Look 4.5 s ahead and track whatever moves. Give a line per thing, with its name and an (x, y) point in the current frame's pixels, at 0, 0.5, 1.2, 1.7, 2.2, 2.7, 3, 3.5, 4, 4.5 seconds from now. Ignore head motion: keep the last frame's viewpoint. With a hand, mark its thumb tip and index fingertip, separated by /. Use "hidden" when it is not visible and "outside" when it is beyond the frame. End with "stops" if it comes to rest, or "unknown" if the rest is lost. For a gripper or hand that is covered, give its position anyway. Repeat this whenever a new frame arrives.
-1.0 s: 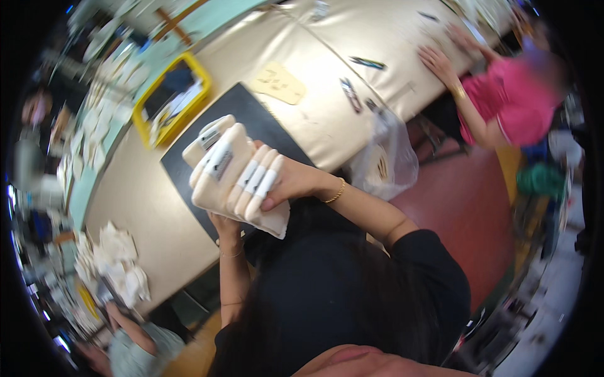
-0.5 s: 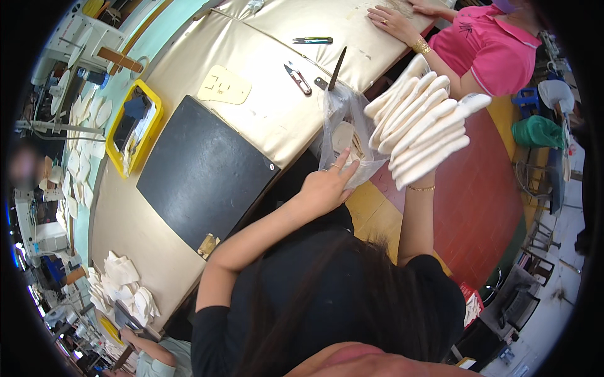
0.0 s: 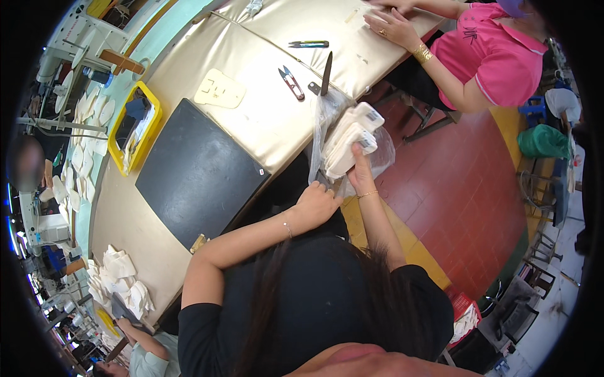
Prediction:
stack of cream fabric pieces with labels: (350, 141) (346, 160) (338, 137) (328, 158) hidden hidden hidden hidden hidden hidden
translucent plastic bag: (351, 151) (352, 150) (348, 143) (348, 156) (338, 181) (356, 180) (347, 177) (311, 184) (303, 179) (300, 169)
left hand: (327, 207)/(330, 201) (331, 211)/(338, 205) (301, 205)/(318, 193) (293, 237)/(312, 229) (292, 198)/(309, 191) (275, 159)/(283, 152) (317, 213)/(339, 208) (254, 227)/(206, 134) (240, 202)/(242, 180) (245, 226)/(211, 130)
right hand: (355, 144)/(353, 133) (346, 177)/(356, 140) (366, 57)/(373, 67) (397, 110)/(401, 112) (357, 198)/(355, 154) (453, 218)/(447, 197) (402, 190)/(389, 163) (302, 183)/(331, 167) (287, 155)/(317, 121) (252, 195)/(246, 175)

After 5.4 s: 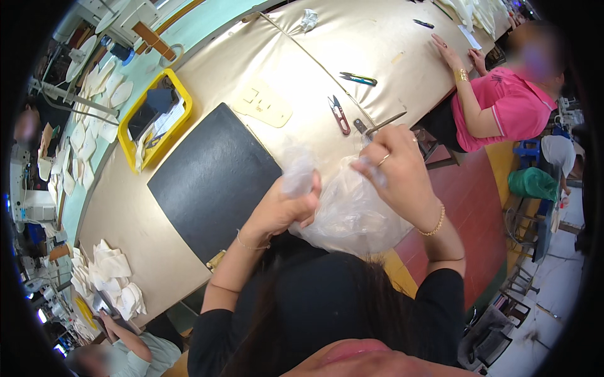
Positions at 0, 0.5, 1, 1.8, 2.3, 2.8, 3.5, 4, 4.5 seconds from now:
translucent plastic bag: (351, 209) (350, 230) (342, 221) (352, 223) (372, 217) (367, 207) (364, 212) (365, 215) (368, 225)
left hand: (313, 190)/(317, 188) (370, 212)/(376, 197) (375, 176)/(382, 191) (367, 194)/(374, 168) (348, 210)/(349, 212) (335, 218)/(336, 215) (375, 212)/(375, 193) (366, 194)/(360, 191) (359, 199)/(357, 198)
right hand: (354, 165)/(367, 157) (335, 215)/(321, 184) (386, 197)/(377, 190) (361, 185)/(364, 131) (359, 199)/(352, 173) (386, 167)/(394, 169) (367, 213)/(374, 205) (372, 209)/(375, 201) (368, 191)/(354, 167)

